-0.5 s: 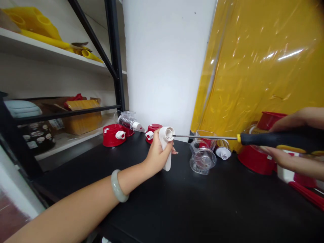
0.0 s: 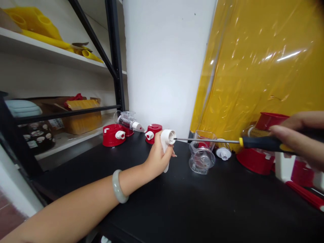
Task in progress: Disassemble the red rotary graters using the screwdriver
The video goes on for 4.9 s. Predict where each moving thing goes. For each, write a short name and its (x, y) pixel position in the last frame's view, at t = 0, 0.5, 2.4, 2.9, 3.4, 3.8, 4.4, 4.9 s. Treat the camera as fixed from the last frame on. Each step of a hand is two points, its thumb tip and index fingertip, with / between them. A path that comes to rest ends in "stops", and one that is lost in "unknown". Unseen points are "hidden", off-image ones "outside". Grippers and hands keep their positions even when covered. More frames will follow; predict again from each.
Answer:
white grater crank handle with red grip: (166, 144) (163, 141) (159, 138) (162, 140) (162, 140) (159, 136) stops
black and yellow screwdriver: hidden (239, 135) (231, 127) (235, 128) (239, 128) (227, 130) (227, 131) (225, 133)
left hand: (172, 144)/(169, 135) (169, 142)/(164, 132) (168, 138)/(161, 130) (168, 139)/(163, 133) (168, 139)/(163, 133) (167, 137)/(162, 129) stops

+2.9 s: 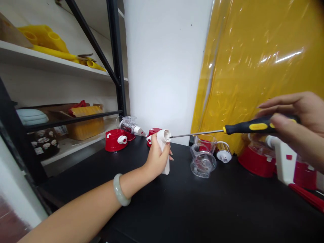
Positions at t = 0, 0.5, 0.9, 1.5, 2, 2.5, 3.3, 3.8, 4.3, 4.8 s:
black and yellow screwdriver: (234, 132) (237, 132) (227, 134) (227, 135) (225, 136) (224, 135) (225, 132) (227, 132) stops

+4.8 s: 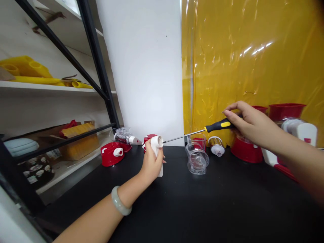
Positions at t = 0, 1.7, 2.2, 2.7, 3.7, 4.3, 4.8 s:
white grater crank handle with red grip: (156, 147) (167, 151) (164, 151) (161, 154) (162, 157) stops
black and yellow screwdriver: (211, 128) (213, 135) (218, 128) (224, 122) (218, 123) stops
left hand: (163, 148)/(157, 141) (171, 156)/(170, 145) (172, 153)/(166, 144) (170, 151)/(167, 149) (160, 144)/(164, 147) stops
right hand: (224, 114)/(224, 114) (222, 129)/(222, 120) unknown

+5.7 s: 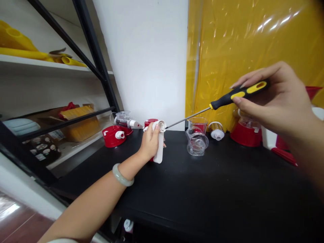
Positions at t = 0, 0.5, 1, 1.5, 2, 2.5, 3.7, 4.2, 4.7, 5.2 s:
black and yellow screwdriver: (218, 103) (217, 112) (217, 108) (218, 111) (216, 111) (216, 110) (218, 109) (218, 107) (219, 104) (223, 103)
right hand: (231, 102)/(250, 88) (237, 105)/(235, 106) (236, 101)/(229, 91) (233, 114)/(229, 95) (229, 113)/(228, 97) (231, 113)/(230, 96) (232, 110)/(231, 95) (231, 102)/(233, 96) (233, 102)/(234, 91) (238, 100)/(239, 89)

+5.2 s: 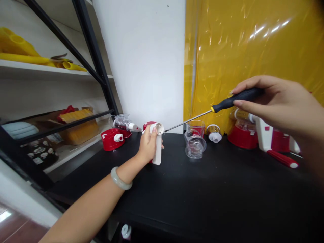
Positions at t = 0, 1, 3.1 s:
white grater crank handle with red grip: (159, 140) (171, 147) (158, 135)
black and yellow screwdriver: (218, 107) (226, 126) hidden
small metal screw: (165, 134) hidden (175, 164)
left hand: (155, 128)/(158, 130) (178, 156)/(179, 144) (163, 133)/(159, 129)
right hand: (232, 105)/(233, 94) (235, 121)/(232, 112) unknown

